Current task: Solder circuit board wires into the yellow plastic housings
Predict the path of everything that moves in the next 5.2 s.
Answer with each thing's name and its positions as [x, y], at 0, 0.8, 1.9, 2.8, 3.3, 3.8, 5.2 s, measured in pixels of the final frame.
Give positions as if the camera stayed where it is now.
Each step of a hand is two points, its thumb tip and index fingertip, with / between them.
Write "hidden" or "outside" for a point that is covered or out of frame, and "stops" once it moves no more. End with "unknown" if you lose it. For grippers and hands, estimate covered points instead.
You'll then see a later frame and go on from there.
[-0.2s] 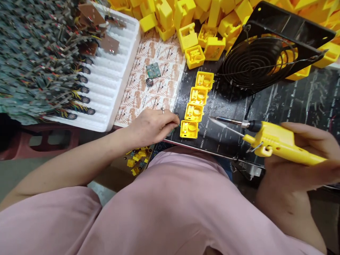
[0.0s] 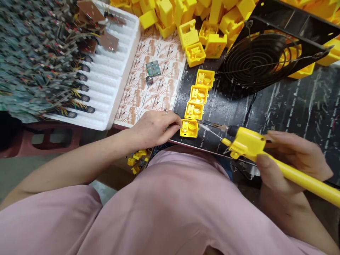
yellow soldering gun: [260, 156] [240, 160] hidden [212, 113] [214, 115] [251, 166] [249, 137]
left hand: [176, 124]/[179, 125] [177, 121]/[176, 123] [179, 121]/[177, 123] [177, 117]/[182, 113] [179, 119]/[180, 122] [179, 125]/[178, 128] [168, 95]/[169, 97]
right hand: [250, 150]/[273, 130] [225, 157]/[235, 161] unknown

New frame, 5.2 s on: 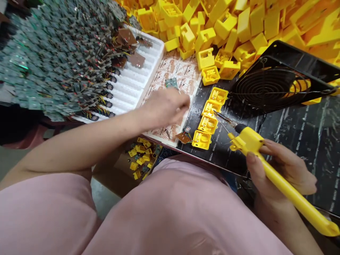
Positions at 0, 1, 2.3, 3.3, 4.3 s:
yellow soldering gun: [260, 157] [275, 142] [283, 167] [271, 162] [268, 163]
small wired circuit board: [171, 84] [221, 152] hidden hidden hidden
left hand: [184, 108]/[184, 109] [211, 133]/[215, 130] [196, 122]/[195, 123] stops
right hand: [235, 150]/[257, 141] [225, 157]/[258, 142] [267, 158]/[285, 143] [254, 157]/[261, 161] [261, 163]/[260, 166]

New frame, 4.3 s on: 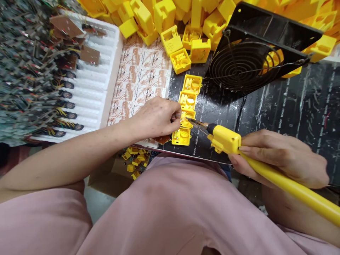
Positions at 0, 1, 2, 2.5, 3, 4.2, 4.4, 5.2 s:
yellow soldering gun: [243, 155] [245, 149] [244, 149] [246, 135] [250, 130] [230, 126] [241, 89] [256, 131]
small wired circuit board: hidden hidden hidden hidden outside [190, 128] [157, 110] hidden
left hand: [175, 118]/[175, 120] [174, 112]/[177, 114] [175, 112]/[176, 114] [148, 76]/[152, 83] outside [187, 103]/[194, 115] [172, 92]/[171, 106] [177, 108]/[179, 110]
right hand: [235, 157]/[236, 159] [231, 148]/[247, 140] [226, 143]/[239, 150] [238, 139]/[255, 117] [226, 136]/[261, 107] [198, 139]/[195, 138] [203, 118]/[203, 108] unknown

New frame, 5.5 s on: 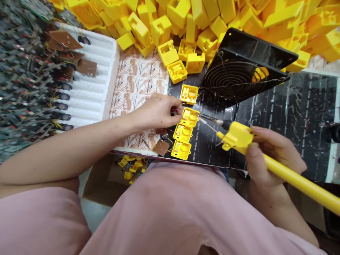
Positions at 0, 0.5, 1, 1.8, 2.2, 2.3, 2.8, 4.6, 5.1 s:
yellow soldering gun: [254, 151] [247, 149] [234, 150] [245, 149] [250, 148] [243, 150] [245, 150] [217, 107] [210, 87]
small wired circuit board: hidden hidden hidden hidden hidden hidden hidden [52, 14] [171, 99]
left hand: [176, 116]/[178, 118] [178, 111]/[179, 113] [179, 111]/[179, 112] [180, 109]/[180, 109] [179, 115]/[179, 117] [178, 113]/[181, 112] [179, 114]/[178, 117] [68, 29]/[67, 31] [168, 92]/[177, 85]
right hand: [246, 142]/[257, 128] [228, 145]/[239, 149] [220, 146]/[229, 151] unknown

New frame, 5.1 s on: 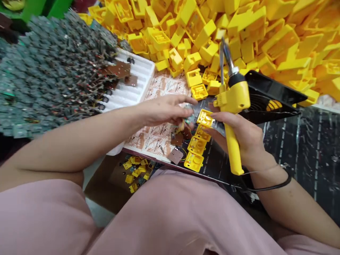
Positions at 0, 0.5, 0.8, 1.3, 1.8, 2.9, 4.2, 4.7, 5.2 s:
yellow soldering gun: [232, 110] [262, 132] [259, 137] [256, 145] [254, 151] [268, 150] [246, 145] [263, 150] [297, 171]
small wired circuit board: [192, 113] [222, 136] [222, 137] [192, 112] hidden hidden hidden hidden hidden
left hand: [192, 108]/[199, 103] [211, 124]/[216, 127] [229, 132]/[223, 131] [199, 116]/[199, 116] [194, 116]/[193, 116] [195, 116]/[192, 116] [199, 111]/[198, 113] [199, 111]/[198, 113] [207, 124]/[205, 115]
right hand: [207, 129]/[205, 118] [223, 145]/[233, 141] [224, 145]/[242, 136] unknown

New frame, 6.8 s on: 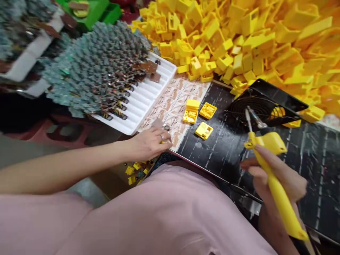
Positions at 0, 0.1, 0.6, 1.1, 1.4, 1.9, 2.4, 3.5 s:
yellow soldering gun: [266, 159] [259, 154] [226, 130] [236, 138] [232, 136] [225, 124] [241, 131] [245, 142]
yellow plastic housing: [190, 117] [190, 117] [190, 117] [190, 117] [193, 142] [201, 150] stops
yellow plastic housing: [192, 106] [192, 106] [196, 111] [188, 120] [186, 118] [186, 119] [197, 103] [204, 101]
yellow plastic housing: [204, 130] [204, 130] [211, 136] [217, 140] [218, 138] [211, 131] [204, 134] [204, 134]
left hand: [165, 146]/[167, 144] [153, 155]/[152, 155] [197, 114]/[201, 107] [184, 127]/[195, 122] [189, 140]/[195, 139] [187, 123]/[190, 113] [202, 105]/[195, 98] [199, 106]/[208, 97]
right hand: [241, 164]/[238, 151] [236, 156]/[233, 150] [206, 138]/[210, 131] [219, 146]/[221, 137] [216, 145]/[218, 136] [208, 136]/[213, 124] [222, 139]/[224, 132] [228, 144]/[228, 142]

